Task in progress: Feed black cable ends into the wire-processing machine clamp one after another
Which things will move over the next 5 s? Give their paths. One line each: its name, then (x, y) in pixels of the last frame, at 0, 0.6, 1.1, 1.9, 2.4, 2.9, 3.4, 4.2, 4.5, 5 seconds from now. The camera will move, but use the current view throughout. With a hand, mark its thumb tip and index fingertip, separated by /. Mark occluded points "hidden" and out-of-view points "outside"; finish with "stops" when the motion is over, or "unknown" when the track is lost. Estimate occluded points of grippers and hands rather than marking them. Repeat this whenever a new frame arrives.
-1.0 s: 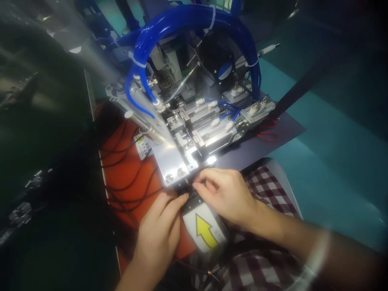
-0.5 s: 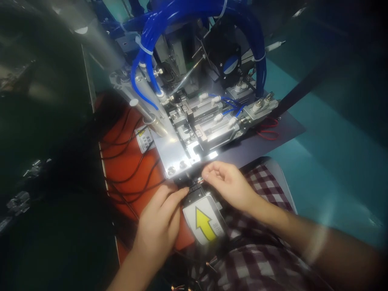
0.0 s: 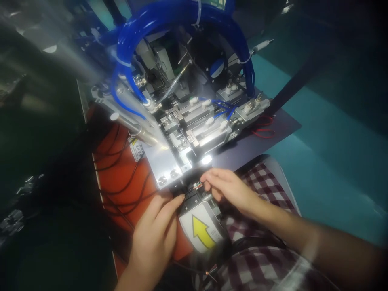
thin black cable: (181, 193) (178, 197) (173, 200) (170, 202) (170, 202) (170, 201) (166, 207) (161, 211) (160, 214) (153, 220)
left hand: (171, 210)/(183, 199) (166, 214)/(178, 200) (156, 221)/(174, 205) (157, 221)/(170, 208) (157, 223)/(169, 208) (158, 222)/(171, 207) (154, 222)/(164, 212) (149, 227)/(159, 217) (146, 230)/(160, 218) (147, 231)/(156, 222)
right hand: (205, 175)/(203, 183) (199, 180)/(202, 188) (199, 180)/(201, 189) (202, 186)/(203, 192) (200, 183)/(204, 190) (197, 182)/(203, 191) (196, 189)/(201, 191) (194, 187)/(204, 190) (200, 184)/(208, 193) (235, 202)/(241, 214)

